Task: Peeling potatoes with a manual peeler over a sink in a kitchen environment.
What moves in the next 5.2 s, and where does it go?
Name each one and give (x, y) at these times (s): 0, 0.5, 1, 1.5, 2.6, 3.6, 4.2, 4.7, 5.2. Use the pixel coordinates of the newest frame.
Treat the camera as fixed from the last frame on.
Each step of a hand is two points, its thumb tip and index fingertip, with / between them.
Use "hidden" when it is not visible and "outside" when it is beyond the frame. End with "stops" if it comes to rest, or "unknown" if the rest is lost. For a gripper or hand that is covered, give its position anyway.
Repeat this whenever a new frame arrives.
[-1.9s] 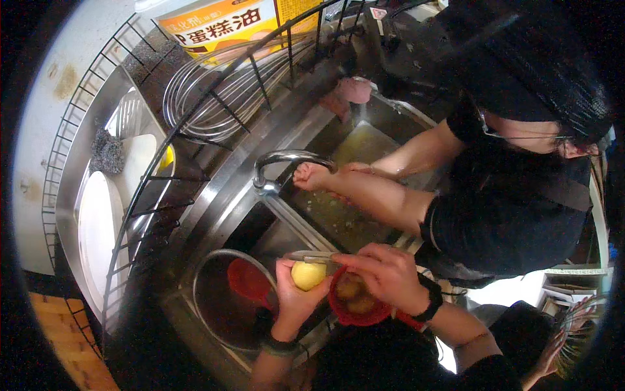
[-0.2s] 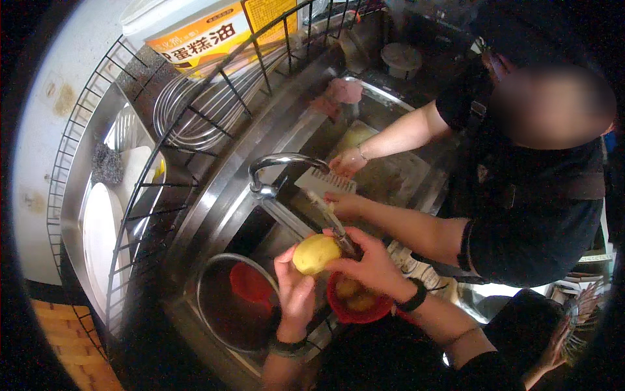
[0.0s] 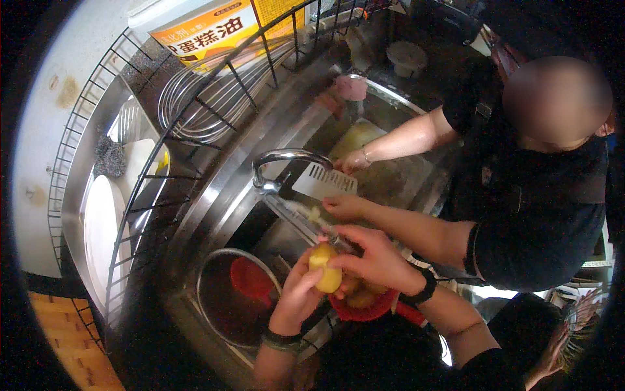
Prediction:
metal vegetable peeler: (327, 233) (322, 260) (346, 218) (323, 257) (351, 223) hidden hidden (401, 224) (375, 229)
yellow potato: (325, 268) (317, 268) (317, 275) (312, 259) (321, 257) (409, 23) (429, 3) outside outside
left hand: (317, 268)/(323, 248) (326, 285)/(324, 255) (336, 279)/(309, 253) (334, 262)/(298, 243) (345, 269)/(305, 239) (479, 28)/(445, 8) outside (458, 105)/(446, 113) (361, 290)/(359, 280)
right hand: (334, 258)/(332, 225) (367, 266)/(346, 256) (379, 246)/(360, 230) (368, 273)/(347, 256) (377, 242)/(370, 229) (355, 279)/(347, 265) (401, 221)/(394, 212) (410, 246)/(407, 236) (393, 248)/(391, 236)

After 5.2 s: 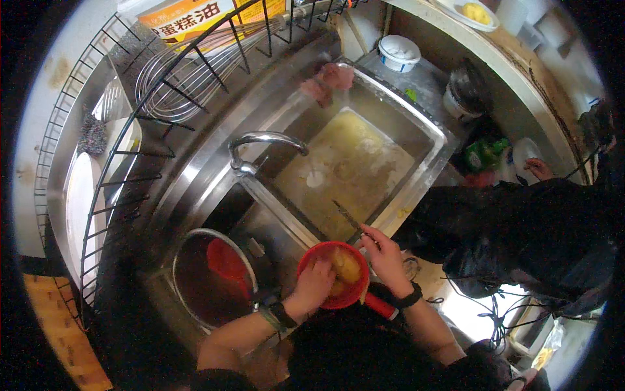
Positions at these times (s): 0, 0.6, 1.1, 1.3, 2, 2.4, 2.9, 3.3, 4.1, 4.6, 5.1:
metal vegetable peeler: (349, 217) (346, 231) (312, 239) (318, 213) (311, 213) (289, 221) (279, 228) (276, 227) (294, 213) (272, 240) (274, 243)
yellow potato: (323, 269) (318, 266) (314, 232) (305, 233) (292, 243) (286, 228) (277, 224) (270, 227) (269, 246) (275, 236) (275, 243)
left hand: (332, 277)/(330, 268) (318, 254)/(330, 249) (295, 223)/(320, 220) (288, 223)/(312, 220) (276, 231)/(284, 223) (263, 218)/(277, 212) (258, 221)/(277, 207) (249, 220)/(274, 211) (249, 230)/(271, 226) (253, 225)/(274, 221) (257, 230)/(277, 229)
right hand: (366, 238)/(365, 226) (363, 249)/(359, 236) (349, 254)/(333, 241) (348, 234)/(336, 219) (332, 228)/(325, 217) (322, 238)/(311, 223) (321, 245)/(303, 231) (318, 239)/(301, 226) (315, 233)/(306, 221) (312, 249)/(286, 240) (313, 247)/(291, 238)

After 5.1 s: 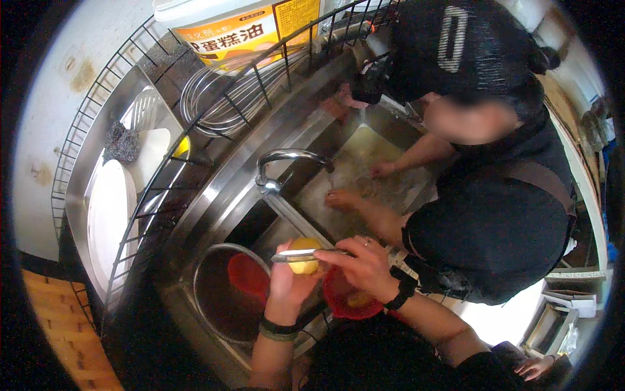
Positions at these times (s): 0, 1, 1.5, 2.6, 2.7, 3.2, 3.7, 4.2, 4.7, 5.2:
metal vegetable peeler: (305, 255) (292, 262) (295, 262) (318, 218) (301, 242) (307, 236) (329, 216) (329, 217) (293, 253) (305, 234)
yellow potato: (305, 255) (298, 258) (293, 247) (298, 250) (295, 251) (296, 247) (297, 263) (295, 261) (293, 249) (301, 258)
left hand: (286, 243)/(307, 242) (279, 242)/(298, 242) (269, 239)/(293, 232) (275, 236)/(304, 237) (270, 231)/(299, 230) (269, 234)/(291, 227) (269, 242)/(291, 230) (271, 241)/(289, 230) (265, 237)/(290, 230) (275, 243)/(298, 235)
right hand: (342, 258)/(322, 250) (336, 263)/(311, 255) (342, 270)/(314, 260) (362, 241)/(344, 225) (350, 255)/(329, 243) (354, 254)/(336, 242) (357, 238)/(344, 226) (358, 239)/(347, 229) (345, 256)/(323, 246) (344, 254)/(326, 242)

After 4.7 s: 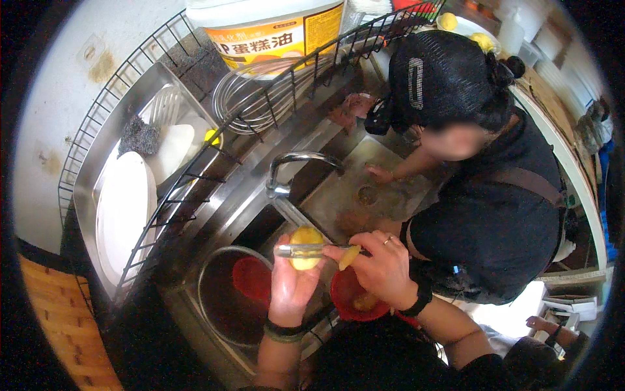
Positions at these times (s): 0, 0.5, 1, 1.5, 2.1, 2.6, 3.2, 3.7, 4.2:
metal vegetable peeler: (307, 251) (318, 233) (310, 240) (318, 229) (315, 234) (321, 223) (341, 218) (323, 241) (333, 240)
yellow potato: (306, 248) (313, 257) (304, 253) (306, 251) (312, 251) (319, 246) (319, 244) (316, 245) (325, 245)
left hand: (279, 236)/(303, 230) (288, 243)/(311, 235) (278, 239)/(297, 233) (281, 235)/(299, 229) (290, 235)/(301, 234) (303, 240)/(312, 226) (333, 258)/(311, 233) (337, 257)/(312, 234) (335, 254)/(320, 233)
right hand: (356, 254)/(336, 244) (355, 252)/(339, 241) (353, 252)/(335, 240) (357, 248)/(341, 233) (352, 245)/(337, 233) (358, 243)/(344, 228) (373, 238)/(359, 225) (366, 247)/(350, 233) (367, 255)/(350, 241)

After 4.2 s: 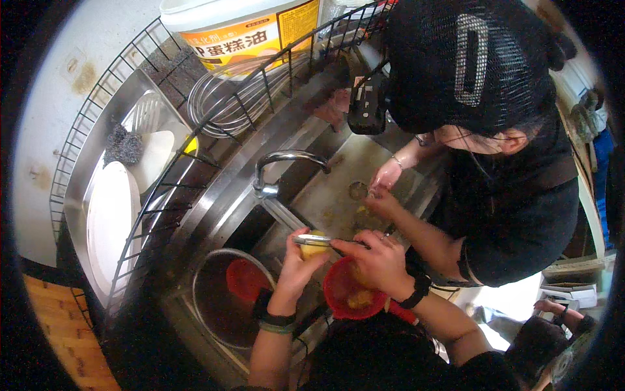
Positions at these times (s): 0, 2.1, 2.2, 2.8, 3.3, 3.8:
metal vegetable peeler: (321, 240) (328, 232) (320, 235) (331, 215) (322, 248) (318, 246)
yellow potato: (314, 245) (316, 250) (314, 254) (329, 249) (319, 244) (312, 252)
left hand: (324, 254)/(309, 233) (329, 261)/(302, 252) (330, 259)/(302, 248) (308, 239)/(324, 232) (299, 231)/(318, 230) (291, 236)/(308, 236)
right hand: (357, 254)/(339, 241) (362, 251)/(352, 239) (357, 256)/(345, 240) (330, 241)/(328, 228) (363, 259)/(340, 246) (350, 256)/(335, 245)

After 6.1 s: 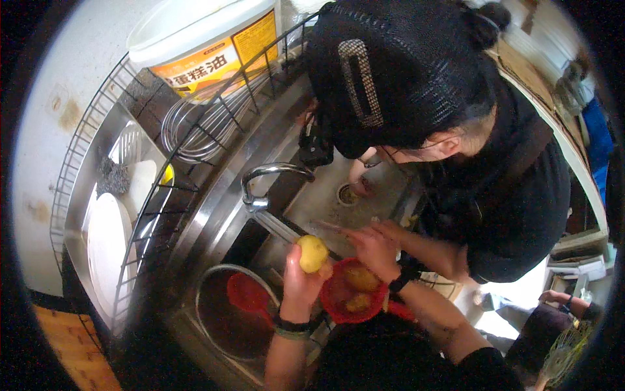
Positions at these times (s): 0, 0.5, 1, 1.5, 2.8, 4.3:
metal vegetable peeler: (334, 228) (309, 240) (316, 226) (302, 232) (304, 246) (302, 238)
yellow potato: (311, 253) (307, 255) (299, 247) (309, 248) (305, 245) (298, 241)
left hand: (287, 242)/(308, 240) (286, 241)/(310, 242) (282, 235)/(302, 232) (296, 235)/(315, 232) (285, 236)/(306, 231) (282, 229)/(298, 228)
right hand: (350, 242)/(339, 229) (350, 253)/(328, 239) (339, 245)/(333, 229) (323, 251)/(316, 233) (343, 252)/(325, 244) (341, 248)/(324, 234)

